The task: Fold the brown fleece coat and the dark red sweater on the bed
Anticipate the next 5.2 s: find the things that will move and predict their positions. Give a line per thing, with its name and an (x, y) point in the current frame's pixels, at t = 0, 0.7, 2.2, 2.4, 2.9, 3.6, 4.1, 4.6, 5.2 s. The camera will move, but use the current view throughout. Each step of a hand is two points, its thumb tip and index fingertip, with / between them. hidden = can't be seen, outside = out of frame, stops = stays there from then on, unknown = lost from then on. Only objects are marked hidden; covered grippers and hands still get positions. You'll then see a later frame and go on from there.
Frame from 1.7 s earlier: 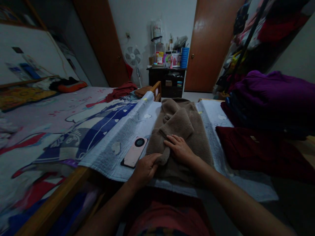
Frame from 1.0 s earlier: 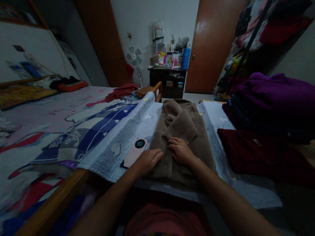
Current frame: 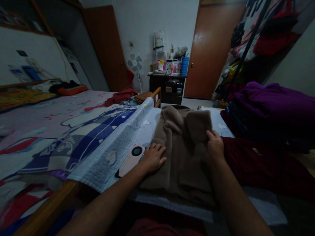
brown fleece coat: (181, 146) (180, 143) (177, 142) (177, 143) (176, 143) stops
left hand: (165, 156)/(166, 147) (166, 132)/(166, 128) stops
right hand: (206, 130)/(205, 128) (181, 124)/(180, 120) (177, 128)/(178, 123) (181, 128)/(178, 122) (175, 128)/(174, 124) (172, 129)/(175, 125) (177, 129)/(174, 125) (176, 128)/(175, 125) (176, 126)/(175, 123)

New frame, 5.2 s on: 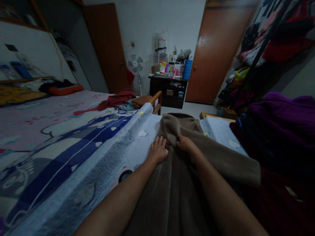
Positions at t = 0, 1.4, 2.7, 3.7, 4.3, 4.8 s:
brown fleece coat: (177, 161) (177, 159) (178, 155) stops
left hand: (166, 150)/(165, 139) (166, 150)/(165, 140) (173, 125)/(173, 121) (174, 124)/(171, 120) (174, 125)/(169, 120) (173, 125)/(173, 123)
right hand: (178, 141)/(176, 136) (176, 132)/(175, 126) (175, 135)/(177, 131) (178, 137)/(179, 132) stops

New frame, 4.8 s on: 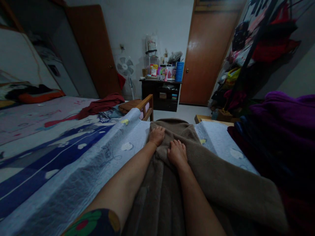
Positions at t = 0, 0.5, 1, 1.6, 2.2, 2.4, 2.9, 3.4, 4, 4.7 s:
brown fleece coat: (171, 170) (171, 172) (171, 171) (171, 171) (171, 171) (171, 171) (171, 172) (169, 175) (171, 178) (174, 178)
left hand: (164, 133)/(164, 131) (167, 136)/(165, 132) (168, 136)/(164, 130) (169, 135)/(164, 129) (169, 136)/(169, 134) (169, 136)/(169, 133) (164, 137)/(165, 136) (164, 151)/(166, 144) stops
right hand: (169, 149)/(170, 143) (169, 149)/(171, 142) (169, 149)/(170, 143) (169, 149)/(170, 142) (169, 149)/(170, 143) (169, 149)/(171, 142) (169, 149)/(171, 142) (169, 149)/(169, 142) (169, 149)/(169, 142) (180, 152)/(180, 145)

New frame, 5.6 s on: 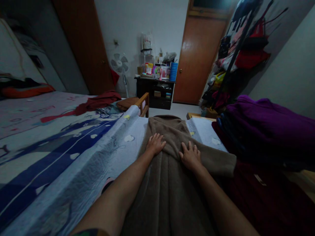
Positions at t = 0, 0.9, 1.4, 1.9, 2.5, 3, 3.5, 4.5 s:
brown fleece coat: (170, 161) (172, 165) (173, 166) (174, 168) (172, 172) (173, 174) (170, 169) (170, 163)
left hand: (165, 142)/(162, 136) (165, 142)/(162, 136) (165, 142)/(162, 136) (164, 143)/(161, 136) (170, 157)/(170, 150) (169, 155)/(174, 162) (161, 170)/(161, 165) (159, 125)/(159, 127)
right hand: (180, 152)/(182, 143) (186, 158)/(189, 151) (209, 154)/(211, 150) (213, 146)/(210, 146) (206, 142)/(202, 134) (172, 186)/(167, 164) (167, 210)/(158, 177) (165, 222)/(154, 211)

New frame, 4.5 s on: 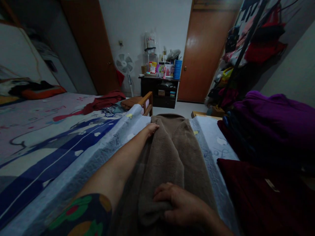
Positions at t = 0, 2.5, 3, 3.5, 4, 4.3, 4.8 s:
brown fleece coat: (171, 163) (171, 155) (172, 155) (172, 155) (169, 156) (170, 159) (171, 165)
left hand: (161, 124)/(161, 126) (163, 126)/(161, 122) (162, 119)/(160, 118) (162, 122)/(160, 118) (166, 138)/(167, 132) (167, 139)/(167, 132) (162, 171)/(166, 160)
right hand: (163, 224)/(152, 211) (162, 156)/(162, 144) (162, 156)/(162, 144) (162, 156)/(163, 144) (162, 157)/(163, 144) (158, 170)/(162, 154) (159, 202)/(163, 176)

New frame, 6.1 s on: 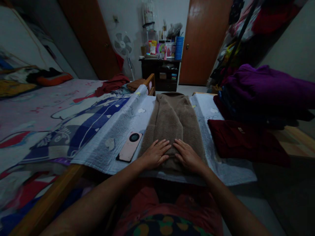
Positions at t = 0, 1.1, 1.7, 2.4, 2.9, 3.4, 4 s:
left hand: (168, 157)/(172, 147) (170, 160)/(176, 146) (171, 149)/(176, 144) (173, 158)/(178, 149) (159, 166)/(166, 151) (157, 156)/(162, 151) (162, 165)/(165, 158)
right hand: (177, 154)/(173, 144) (183, 164)/(181, 156) (179, 159)/(179, 159) (181, 157)/(175, 148) (180, 160)/(173, 151) (181, 164)/(171, 149) (193, 160)/(185, 158)

